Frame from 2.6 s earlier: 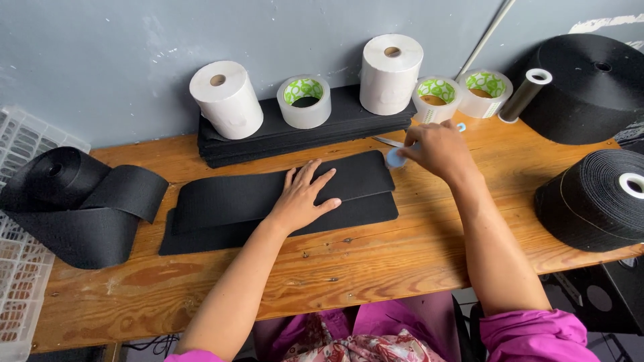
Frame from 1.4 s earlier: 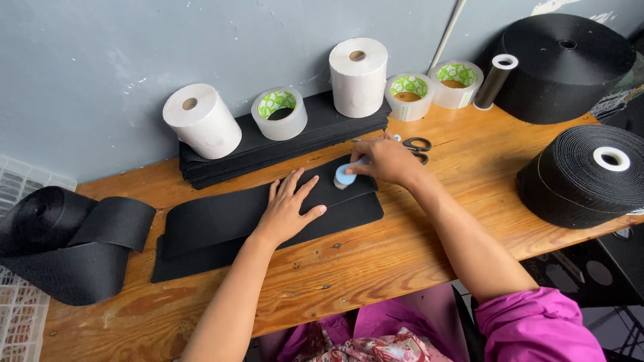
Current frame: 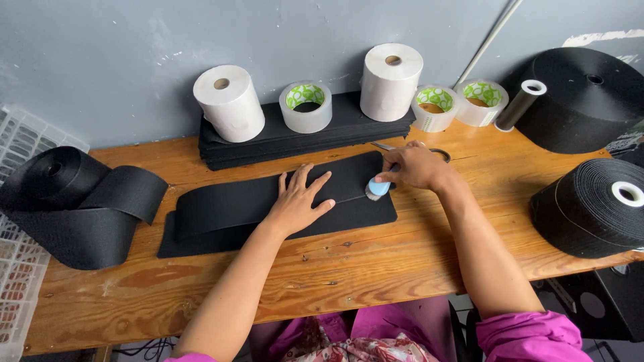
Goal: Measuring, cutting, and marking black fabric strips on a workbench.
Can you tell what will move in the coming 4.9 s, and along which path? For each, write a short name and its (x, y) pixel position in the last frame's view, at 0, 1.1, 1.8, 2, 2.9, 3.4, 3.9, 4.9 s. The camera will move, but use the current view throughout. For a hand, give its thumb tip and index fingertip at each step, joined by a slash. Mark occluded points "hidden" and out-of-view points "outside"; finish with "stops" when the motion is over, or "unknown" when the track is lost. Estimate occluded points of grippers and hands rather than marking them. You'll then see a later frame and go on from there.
small light-blue brush: (383, 181) (383, 145) (354, 161) (378, 146) (373, 151) (379, 150) (375, 145) (341, 155)
plain black fabric strip: (279, 197) (284, 195) (285, 191) (285, 191) (292, 189) (294, 188) (296, 186) (309, 185)
left hand: (332, 202)/(329, 175) (334, 203)/(333, 177) (329, 203)/(331, 178) (323, 200)/(331, 178) (325, 199)/(322, 174) (323, 199)/(322, 174) (324, 200)/(306, 162) (325, 203)/(302, 149)
right hand: (381, 177)/(392, 174) (378, 152)/(383, 143) (357, 165)/(359, 156) (374, 154)/(379, 145) (371, 157)/(375, 148) (375, 154)/(380, 146) (373, 152)/(378, 144) (342, 165)/(340, 151)

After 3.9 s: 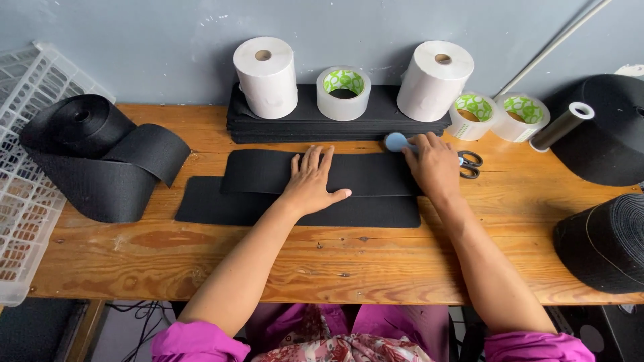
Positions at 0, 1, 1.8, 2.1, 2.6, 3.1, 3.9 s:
small light-blue brush: (406, 145) (371, 149) (383, 147) (375, 167) (390, 162) (417, 151) (409, 172)
plain black fabric strip: (321, 174) (335, 175) (336, 174) (333, 175) (320, 174) (312, 168) (308, 168)
black fabric strip with orange logo: (304, 216) (304, 216) (304, 216) (304, 216) (292, 213) (283, 210) (283, 210)
left hand: (347, 192)/(334, 151) (348, 196)/(333, 137) (349, 196)/(335, 138) (344, 198)/(328, 154) (335, 195)/(319, 154) (307, 159)/(312, 147) (301, 158)/(304, 150)
right hand: (403, 152)/(409, 144) (371, 160)/(371, 145) (385, 155)/(383, 146) (376, 166)/(379, 162) (388, 160)/(393, 156) (417, 150)/(423, 149) (412, 163)/(417, 165)

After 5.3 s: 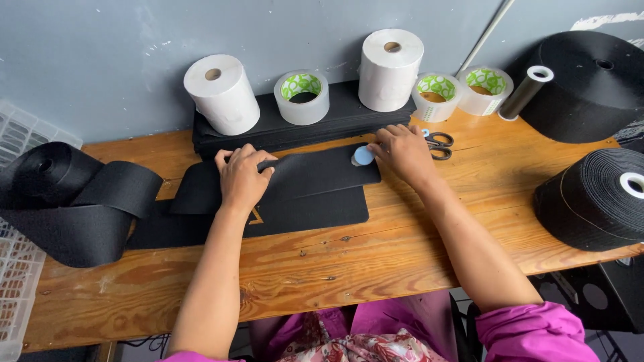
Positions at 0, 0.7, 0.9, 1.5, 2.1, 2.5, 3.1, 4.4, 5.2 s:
small light-blue brush: (372, 152) (370, 138) (343, 164) (369, 143) (352, 151) (355, 149) (339, 170) (331, 159) (284, 160)
plain black fabric strip: (280, 178) (291, 178) (298, 185) (305, 183) (342, 182) (345, 184) (345, 183) (354, 168) (345, 156)
left hand: (270, 169)/(272, 162) (284, 169)/(283, 155) (296, 171)/(293, 151) (264, 176)/(265, 170) (295, 178)/(294, 167) (299, 178)/(297, 167) (293, 181)/(295, 161) (265, 179)/(266, 166) (261, 179)/(255, 175)
right hand: (374, 140)/(383, 140) (367, 140)/(372, 128) (344, 164)/(347, 152) (368, 144)/(377, 140) (350, 157)/(352, 144) (353, 156)/(354, 144) (339, 174)/(338, 162) (328, 165)/(336, 156) (282, 165)/(290, 155)

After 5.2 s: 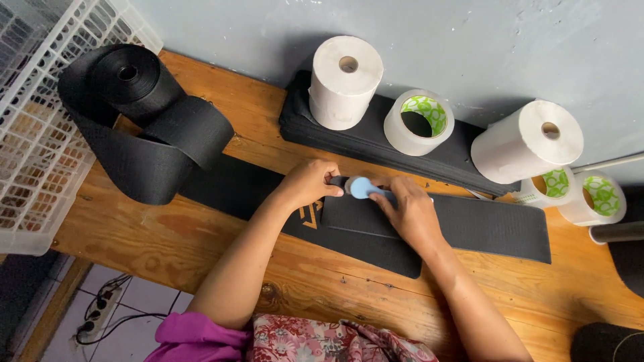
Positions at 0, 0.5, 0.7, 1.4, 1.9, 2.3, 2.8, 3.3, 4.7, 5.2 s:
small light-blue brush: (372, 190) (371, 186) (386, 179) (376, 183) (356, 206) (344, 213) (359, 200) (354, 205) (407, 200) (407, 209)
plain black fabric strip: (437, 221) (439, 225) (443, 227) (439, 229) (433, 229) (431, 229) (434, 227) (432, 228) (435, 220) (419, 221)
left hand: (338, 194)/(333, 186) (339, 193)/(334, 187) (338, 192)/(333, 186) (338, 179)/(340, 171) (339, 180)/(342, 170) (338, 179)/(341, 170) (341, 178)/(343, 169) (337, 179)/(341, 170) (342, 184)/(346, 171) (330, 178)/(336, 176)
right hand: (368, 194)/(381, 189) (368, 190)/(377, 184) (379, 186)/(388, 178) (370, 189)/(382, 187) (352, 207)/(362, 205) (342, 216)/(347, 209) (356, 207)/(359, 199) (350, 216)/(350, 204) (406, 205)/(413, 194) (409, 213)/(417, 203)

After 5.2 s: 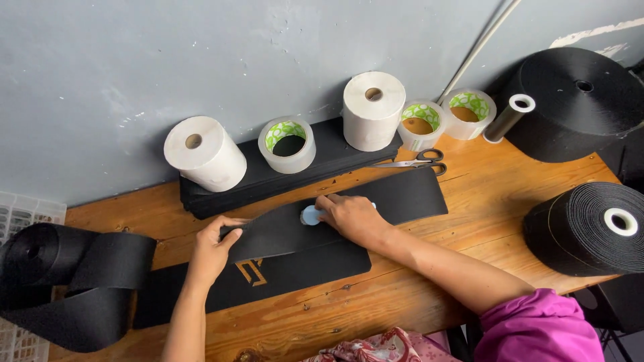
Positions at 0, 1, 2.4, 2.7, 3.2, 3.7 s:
small light-blue brush: (319, 213) (379, 179) (412, 170) (405, 170) (382, 195) (407, 208)
plain black fabric strip: (337, 215) (303, 221) (305, 223) (307, 224) (304, 229) (307, 240)
left hand: (241, 229)/(246, 223) (211, 243)/(211, 237) (201, 250)/(201, 243) (201, 250)/(201, 243) (203, 242)/(202, 237) (201, 259)/(210, 260)
right hand: (323, 215)/(323, 203) (379, 184)/(378, 174) (412, 180)/(413, 171) (405, 177)/(407, 168) (391, 198)/(383, 185) (409, 208)/(404, 209)

